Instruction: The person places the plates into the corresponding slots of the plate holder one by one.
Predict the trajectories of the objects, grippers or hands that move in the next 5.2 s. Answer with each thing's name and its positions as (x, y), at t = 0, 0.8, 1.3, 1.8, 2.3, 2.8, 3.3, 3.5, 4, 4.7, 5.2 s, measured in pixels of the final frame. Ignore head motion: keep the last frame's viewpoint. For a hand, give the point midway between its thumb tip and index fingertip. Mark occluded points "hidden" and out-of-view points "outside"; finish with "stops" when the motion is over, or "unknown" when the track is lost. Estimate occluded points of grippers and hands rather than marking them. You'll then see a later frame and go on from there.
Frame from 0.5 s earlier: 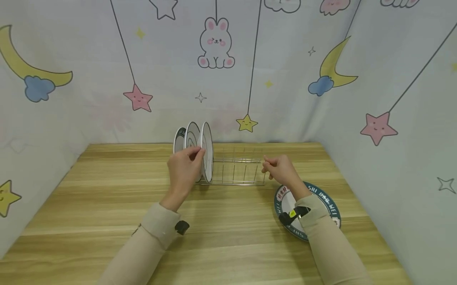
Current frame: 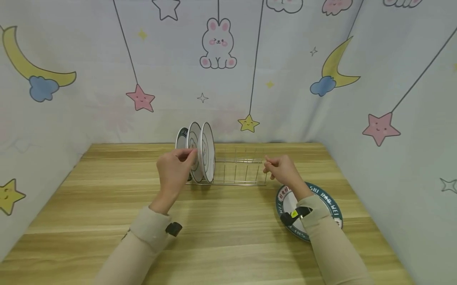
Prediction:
left hand: (193, 150) (169, 148) (165, 152) (170, 156) (174, 161) stops
right hand: (260, 161) (259, 161) (259, 161) (258, 161) (258, 160) (258, 161) (259, 161) (259, 161) (267, 166) (274, 183) (272, 194)

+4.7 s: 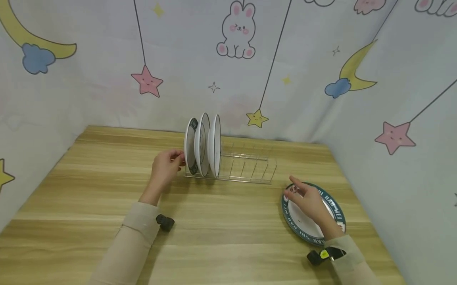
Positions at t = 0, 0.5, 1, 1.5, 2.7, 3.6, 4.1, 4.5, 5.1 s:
plate with green lettered rim: (313, 213) (313, 213) (313, 213) (313, 208) (314, 203) (312, 174) (308, 173) (306, 163) (291, 155)
right hand: (282, 183) (280, 195) (278, 199) (279, 201) (285, 198) (307, 173) (310, 166) (311, 159) (297, 153)

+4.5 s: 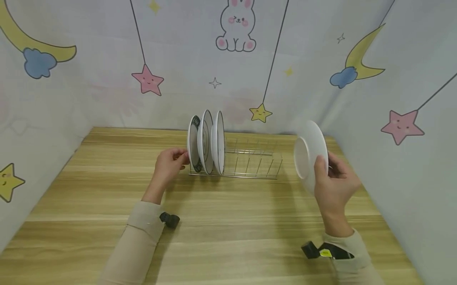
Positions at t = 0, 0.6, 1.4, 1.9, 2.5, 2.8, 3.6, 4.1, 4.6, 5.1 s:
plate with green lettered rim: (311, 158) (295, 150) (263, 146) (249, 146) (244, 150) (242, 149) (237, 148) (230, 143) stops
right hand: (316, 154) (301, 148) (268, 145) (255, 144) (247, 143) (246, 142) (236, 140) (227, 146) (233, 146) (269, 147)

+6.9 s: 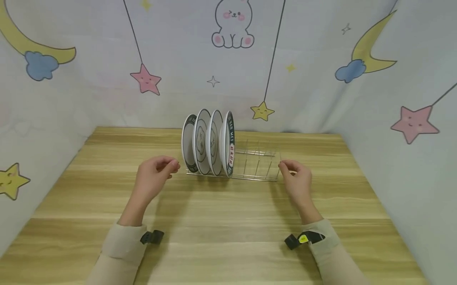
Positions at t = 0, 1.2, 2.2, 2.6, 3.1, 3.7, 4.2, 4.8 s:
white plate with thin black rim: (215, 142) (197, 141) (179, 138) (177, 138) (174, 141) (176, 140) (200, 125) (229, 121)
plate with green lettered rim: (228, 144) (216, 151) (198, 151) (197, 151) (194, 153) (196, 154) (211, 151) (230, 151)
metal wire plate rack: (236, 165) (226, 176) (211, 179) (209, 179) (206, 181) (207, 183) (218, 183) (228, 184)
left hand: (175, 162) (209, 184) (216, 182) (213, 183) (209, 188) (206, 189) (210, 186) (214, 182)
right hand: (275, 163) (259, 187) (231, 201) (237, 195) (244, 184) (242, 190) (244, 199) (240, 209)

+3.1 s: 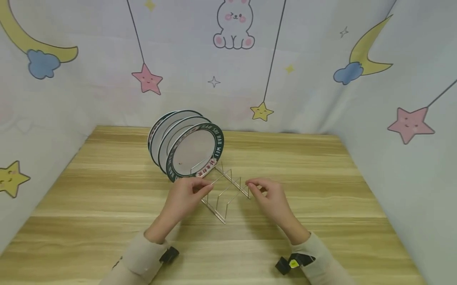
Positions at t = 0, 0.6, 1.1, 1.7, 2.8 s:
white plate with thin black rim: (176, 139) (177, 139) (201, 124) (230, 121) (232, 123)
plate with green lettered rim: (195, 152) (196, 153) (211, 150) (230, 150) (232, 150)
metal wire plate rack: (206, 179) (207, 181) (218, 181) (229, 182) (231, 183)
right hand: (243, 183) (241, 188) (244, 197) (240, 207) (243, 208)

